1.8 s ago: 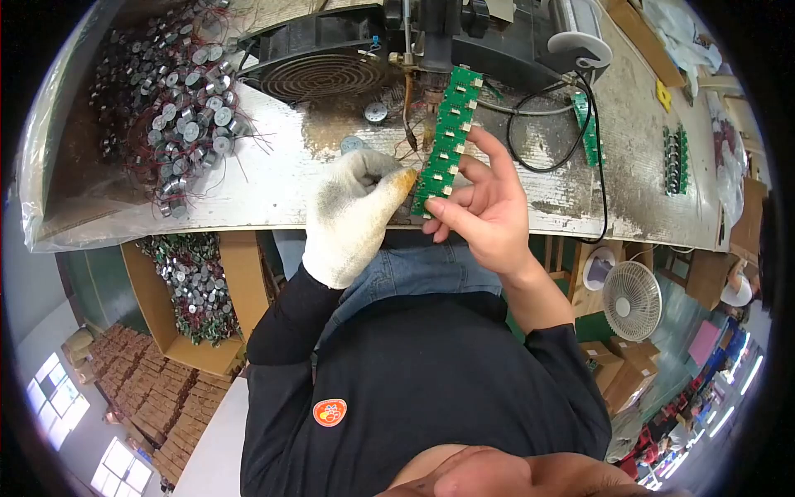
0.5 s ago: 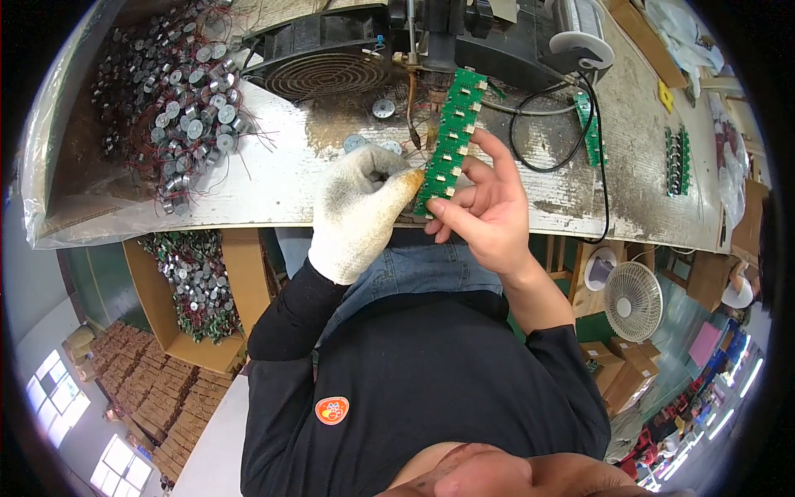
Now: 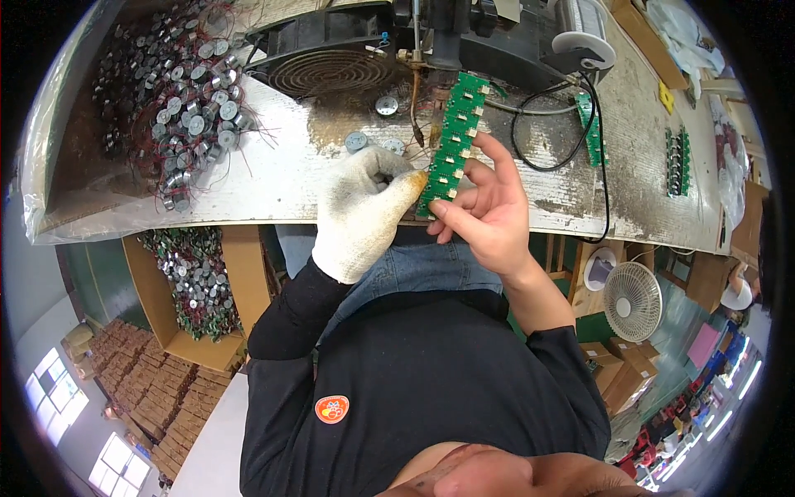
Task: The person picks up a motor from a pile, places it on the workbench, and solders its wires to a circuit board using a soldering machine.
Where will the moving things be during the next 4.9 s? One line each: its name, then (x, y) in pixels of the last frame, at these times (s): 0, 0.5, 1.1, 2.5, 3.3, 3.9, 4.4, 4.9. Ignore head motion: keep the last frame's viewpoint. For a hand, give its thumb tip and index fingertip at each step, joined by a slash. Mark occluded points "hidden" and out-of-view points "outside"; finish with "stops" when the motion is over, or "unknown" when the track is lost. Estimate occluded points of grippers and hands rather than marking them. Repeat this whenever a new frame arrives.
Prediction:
long green circuit board strip: (453, 144) (461, 141) (461, 139) (457, 139) (458, 123) (465, 119) (465, 124) (468, 118)
left hand: (415, 177)/(410, 180) (270, 152)/(257, 137) (255, 132)/(251, 126) (325, 180)/(321, 163) (402, 173)/(401, 174) (405, 163)/(404, 169) (407, 165)/(410, 169) (406, 164)/(408, 162)
right hand: (440, 208)/(468, 134) (445, 197)/(473, 129) (447, 194)/(471, 130) (442, 196)/(466, 129) (441, 188)/(472, 113) (445, 186)/(480, 107) (446, 190)/(481, 115) (447, 187)/(484, 109)

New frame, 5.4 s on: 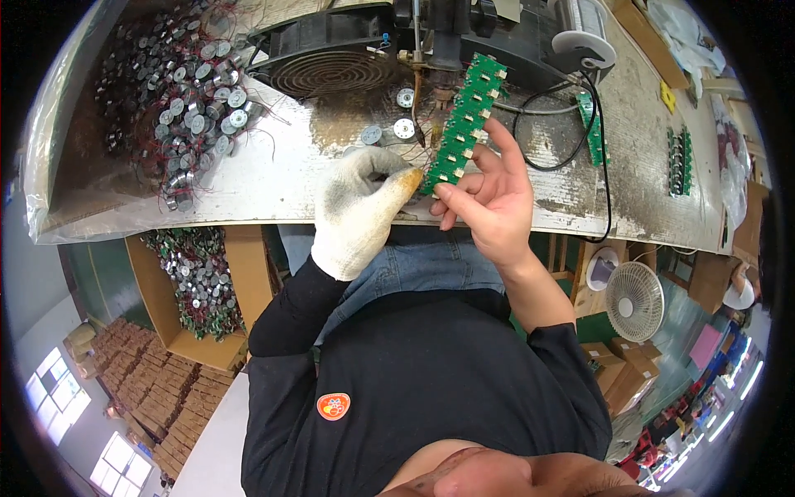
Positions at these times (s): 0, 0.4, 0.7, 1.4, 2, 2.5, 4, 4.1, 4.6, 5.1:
long green circuit board strip: (466, 125) (466, 123) (467, 122) (467, 122) (468, 125) (468, 127) (481, 115) (483, 116) (475, 114) (476, 108)
left hand: (407, 171)/(407, 170) (411, 172)/(410, 174) (411, 175)/(408, 174) (410, 173)/(409, 175) (410, 175)/(407, 179) (412, 176)/(409, 180) (241, 162)/(237, 146) (233, 155)/(230, 139) (358, 174)/(360, 162) (409, 176)/(414, 178)
right hand: (447, 190)/(482, 115) (445, 190)/(483, 114) (446, 191)/(484, 113) (445, 190)/(483, 114) (446, 191)/(482, 118) (447, 192)/(482, 119) (462, 170)/(497, 112) (462, 171)/(498, 113) (455, 182)/(490, 111) (451, 175)/(481, 111)

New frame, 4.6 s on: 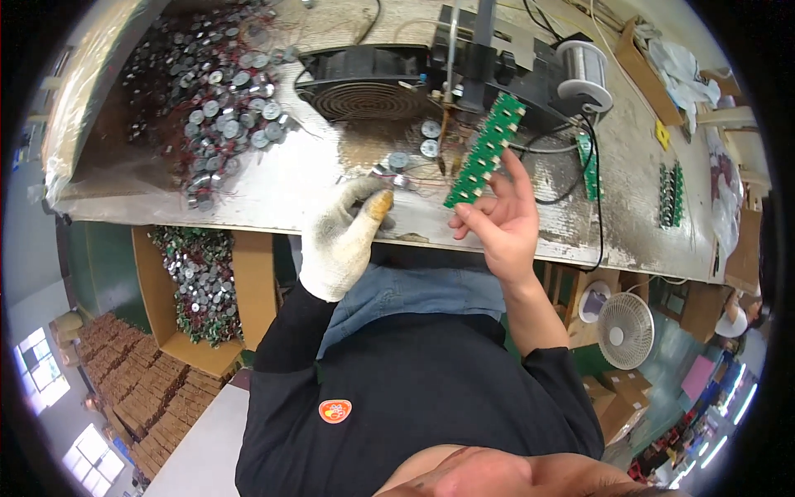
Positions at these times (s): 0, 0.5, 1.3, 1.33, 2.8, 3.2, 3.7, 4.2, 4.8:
long green circuit board strip: (487, 150) (488, 145) hidden hidden (489, 148) (491, 147) (521, 219) (539, 336) (530, 387)
left hand: (381, 195)/(382, 185) (424, 201)/(428, 204) (429, 194)/(433, 199) (429, 194)/(433, 199) (429, 191)/(431, 196) (428, 191)/(432, 196) (459, 280)/(450, 265) (526, 334)/(543, 311) (511, 393)/(526, 386)

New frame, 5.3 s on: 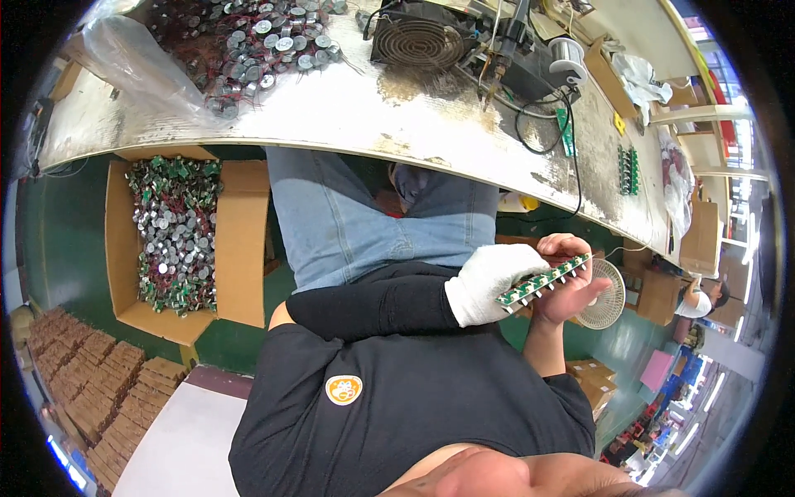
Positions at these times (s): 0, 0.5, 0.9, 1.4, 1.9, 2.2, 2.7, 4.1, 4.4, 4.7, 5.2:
long green circuit board strip: (544, 282) (522, 225) (555, 160) (565, 143) (565, 145) (567, 140) (564, 126) (525, 125) (416, 162) (262, 197) (158, 298)
left hand: (533, 293)/(547, 273) (540, 243)/(540, 223) (585, 177)/(586, 168) (578, 151)/(579, 151) (576, 153)/(576, 144) (570, 149)/(569, 137) (542, 120)/(541, 116) (535, 146)/(531, 132) (458, 188)/(464, 180) (301, 214)/(301, 202) (175, 279)/(180, 278)
right hand: (614, 288)/(565, 244) (570, 230)/(559, 226) (596, 170)/(590, 169) (588, 148)/(575, 143) (578, 148)/(572, 137) (573, 139)/(570, 134) (568, 119)/(563, 120) (528, 175)/(571, 144) (571, 171)/(577, 164) (592, 144)/(590, 141) (578, 126)/(575, 125)

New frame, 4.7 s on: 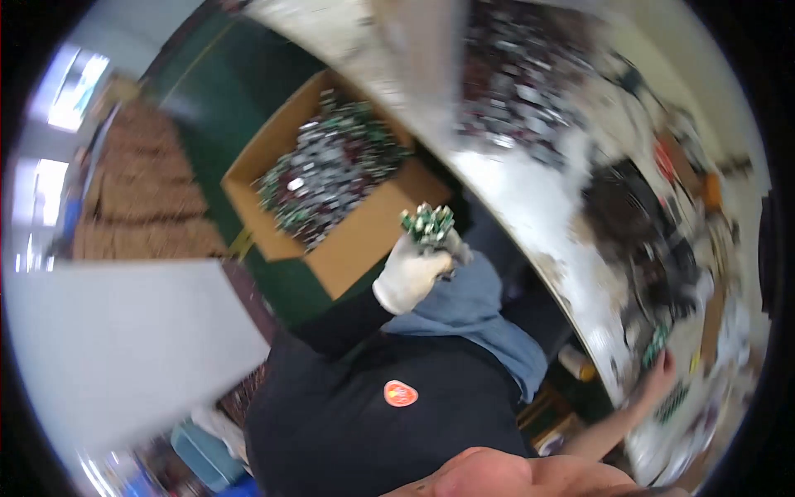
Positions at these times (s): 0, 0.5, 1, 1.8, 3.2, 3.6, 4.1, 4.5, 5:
long green circuit board strip: (427, 226) (259, 209) hidden hidden hidden hidden hidden hidden hidden
short green circuit board strip: (655, 345) (652, 330) (673, 353) (637, 349) (611, 316) (598, 307) stops
small silver motor with wires: hidden hidden hidden (547, 117) (544, 229) (556, 240) (559, 240) stops
left hand: (445, 262)/(452, 254) (286, 209)/(290, 210) (465, 176)/(459, 155) (557, 133)/(541, 110) (567, 261)/(563, 256) (578, 283)/(573, 282) unknown
right hand: (663, 349)/(664, 345) (663, 327)/(661, 325) (677, 355)/(676, 354) (621, 352)/(623, 349) (596, 319)/(599, 316) (588, 310)/(592, 303) stops

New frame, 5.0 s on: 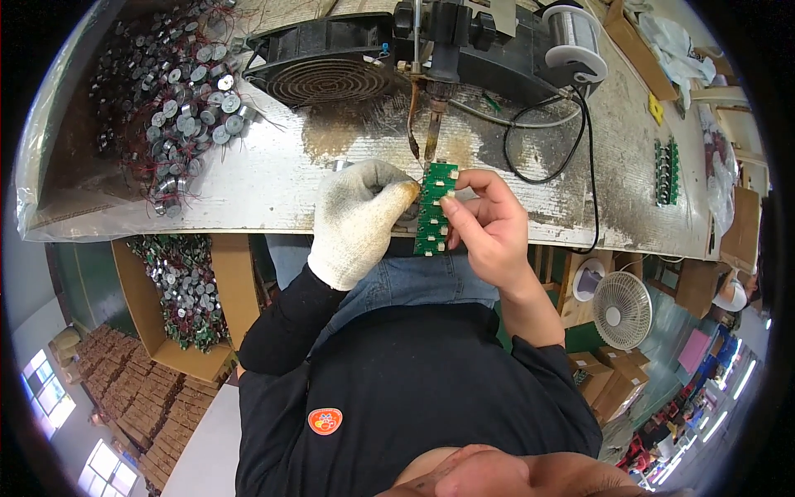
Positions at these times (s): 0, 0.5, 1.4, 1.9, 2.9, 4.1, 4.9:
short green circuit board strip: (435, 209) (435, 212) (430, 209) (456, 180) (457, 177) (449, 177) (435, 193)
left hand: (409, 187)/(411, 191) (408, 182)/(410, 186) (404, 177)/(406, 182) (283, 147)/(278, 124) (188, 115)/(190, 107) (325, 176)/(325, 154) (402, 182)/(401, 184)
right hand: (447, 205)/(451, 188) (447, 207)/(451, 190) (441, 210)/(447, 187) (458, 190)/(472, 159) (460, 188)/(471, 156) (449, 200)/(460, 162) (433, 220)/(443, 174)

